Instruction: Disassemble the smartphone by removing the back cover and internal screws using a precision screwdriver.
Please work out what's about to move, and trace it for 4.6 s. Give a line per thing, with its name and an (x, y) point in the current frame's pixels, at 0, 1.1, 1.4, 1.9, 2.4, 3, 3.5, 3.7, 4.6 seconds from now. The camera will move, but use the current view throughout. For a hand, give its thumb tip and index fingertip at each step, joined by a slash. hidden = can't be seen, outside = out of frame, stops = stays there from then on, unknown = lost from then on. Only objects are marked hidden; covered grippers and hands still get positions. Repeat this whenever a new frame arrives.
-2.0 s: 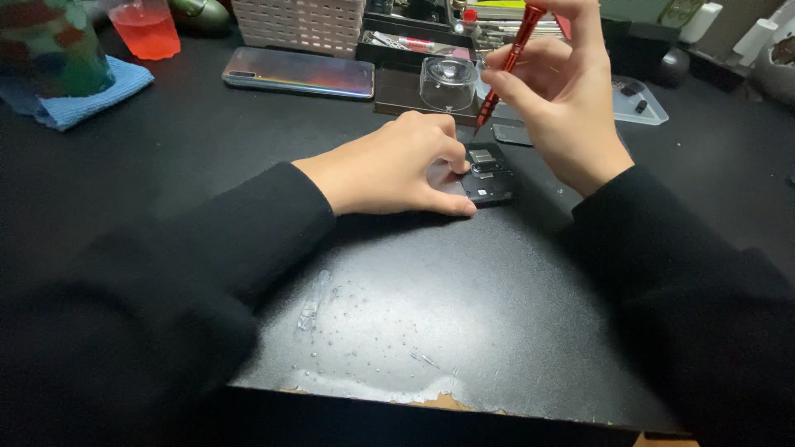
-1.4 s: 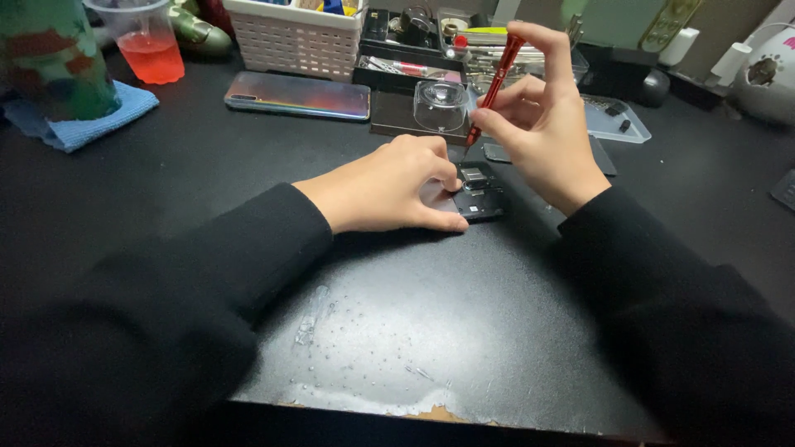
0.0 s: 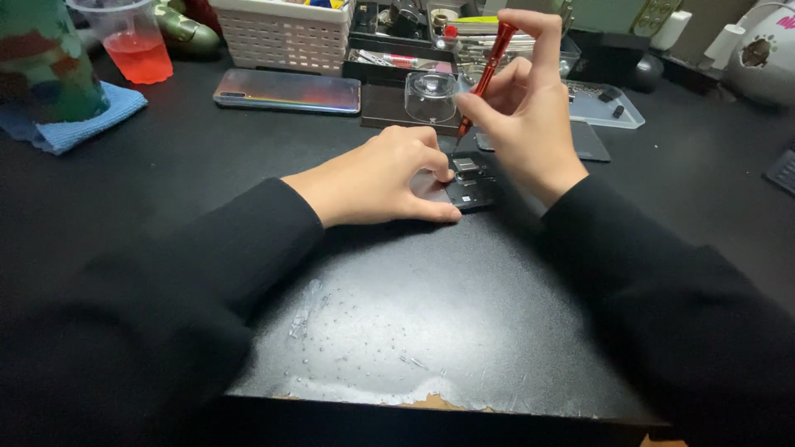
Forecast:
left hand: (457, 219)/(442, 193) (455, 218)/(439, 193) (456, 218)/(443, 191) (455, 217)/(439, 193) (456, 217)/(440, 192) (457, 217)/(441, 193) (455, 217)/(442, 192) (456, 218)/(441, 193) (467, 187)/(447, 179)
right hand: (459, 97)/(501, 20) (478, 83)/(507, 25) (462, 83)/(513, 24) (471, 80)/(504, 20) (475, 78)/(499, 20) (474, 81)/(499, 19) (472, 85)/(502, 15) (464, 89)/(502, 18) (489, 104)/(512, 30)

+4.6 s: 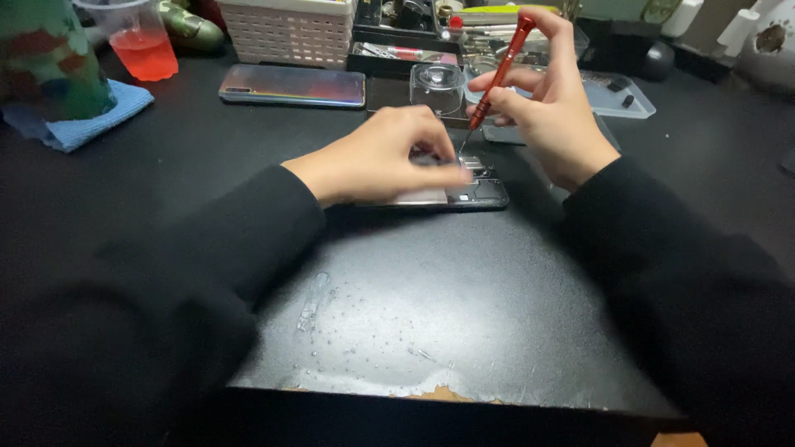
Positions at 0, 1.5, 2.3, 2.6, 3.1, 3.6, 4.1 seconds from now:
red precision screwdriver: (499, 76) (539, 58) (541, 61) (543, 59) (511, 74) (511, 75) (500, 73)
left hand: (469, 181)/(449, 173) (467, 149)/(441, 159) (458, 139)/(449, 151) (453, 137)/(448, 144) (472, 219)/(452, 154) stops
right hand: (491, 95)/(514, 18) (534, 65)/(577, 5) (536, 69)/(577, 8) (534, 71)/(580, 5) (502, 92)/(534, 19) (502, 94)/(532, 24) (471, 98)/(520, 19)

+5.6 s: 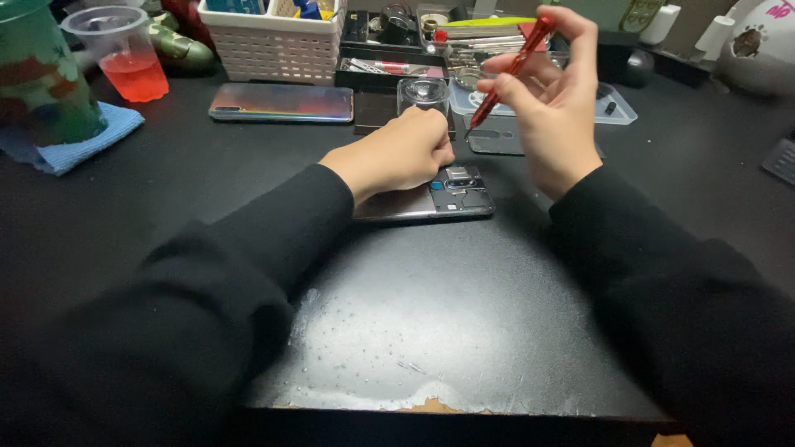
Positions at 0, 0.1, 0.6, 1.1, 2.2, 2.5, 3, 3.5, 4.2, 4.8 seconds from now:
red precision screwdriver: (509, 75) (521, 72) (518, 79) (521, 79) (524, 81) (525, 80) (529, 82) (533, 84) (516, 91) (500, 92)
left hand: (415, 154)/(422, 146) (424, 155)/(424, 167) (412, 160)/(424, 148) (440, 157)/(438, 160) (438, 155)/(434, 158) (433, 156)/(440, 155) (449, 152)/(428, 152) (410, 73)/(397, 87) (480, 218)/(448, 156) (470, 220)/(447, 160)
right hand: (497, 84)/(537, 17) (514, 74)/(556, 12) (513, 76)/(554, 17) (515, 79)/(555, 21) (518, 84)/(560, 22) (519, 80)/(562, 19) (524, 76)/(564, 23) (524, 82)/(565, 30) (506, 87)/(540, 36) (472, 105)/(518, 41)

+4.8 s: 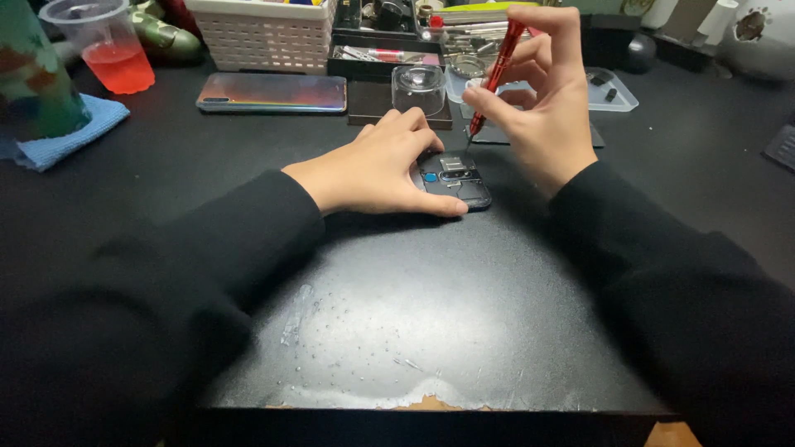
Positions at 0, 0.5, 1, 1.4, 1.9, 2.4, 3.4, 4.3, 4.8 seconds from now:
right hand: (465, 93)/(511, 24) (462, 91)/(513, 16) (449, 107)/(500, 10) (470, 104)/(496, 6) (479, 108)/(502, 6) (472, 105)/(491, 9) (477, 91)/(508, 10) (475, 85)/(519, 10) (488, 85)/(506, 5)

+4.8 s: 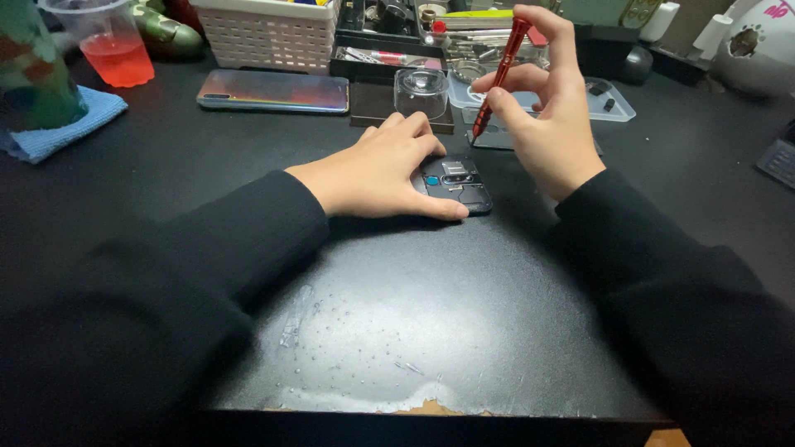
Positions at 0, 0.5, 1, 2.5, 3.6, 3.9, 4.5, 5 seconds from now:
red precision screwdriver: (498, 81) (495, 80) (500, 84) (529, 95) (532, 92) stops
left hand: (465, 217)/(445, 155) (463, 219)/(445, 154) (465, 217)/(446, 157) (469, 162)/(458, 162) (429, 150)/(444, 137) (435, 150)/(432, 156) (452, 159)/(452, 157) (451, 140)/(447, 149)
right hand: (493, 92)/(514, 15) (481, 101)/(509, 12) (483, 95)/(521, 20) (527, 96)/(563, 56) (531, 93)/(571, 51) (530, 95)/(570, 51) (528, 92)/(569, 54) (532, 97)/(572, 52)

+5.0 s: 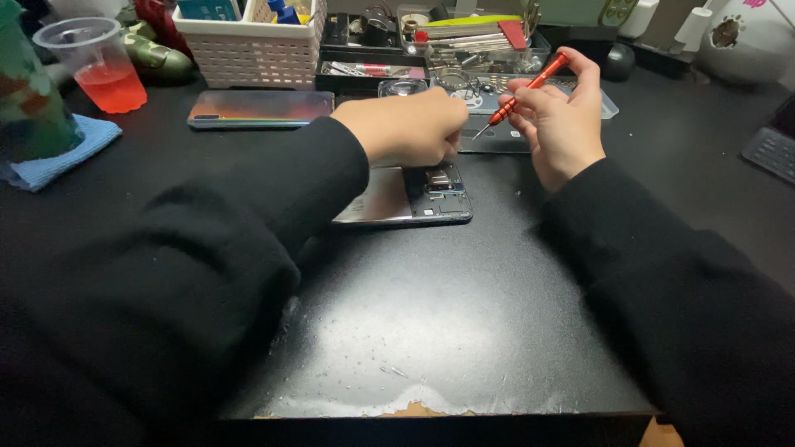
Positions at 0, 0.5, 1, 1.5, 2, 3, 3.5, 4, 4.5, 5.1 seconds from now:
red precision screwdriver: (523, 94) (524, 95) (522, 93) (522, 94) (492, 101) (479, 96) (482, 95) (487, 97) (489, 97) (494, 99)
left hand: (441, 145)/(438, 154) (447, 161)/(448, 161) (437, 154)/(447, 155) (456, 155)/(441, 158) (469, 232)/(441, 170) (471, 231)/(444, 171) (471, 230)/(444, 170) (473, 229)/(447, 167) (474, 204)/(450, 165) (472, 204)/(451, 164)
right hand: (520, 98)/(557, 51) (521, 96)/(558, 50) (516, 95)/(552, 44) (518, 95)/(555, 46) (482, 104)/(514, 46) (464, 100)/(494, 40) (471, 95)/(495, 37) (480, 90)/(500, 36) (478, 81)/(506, 40) (499, 87)/(514, 41)

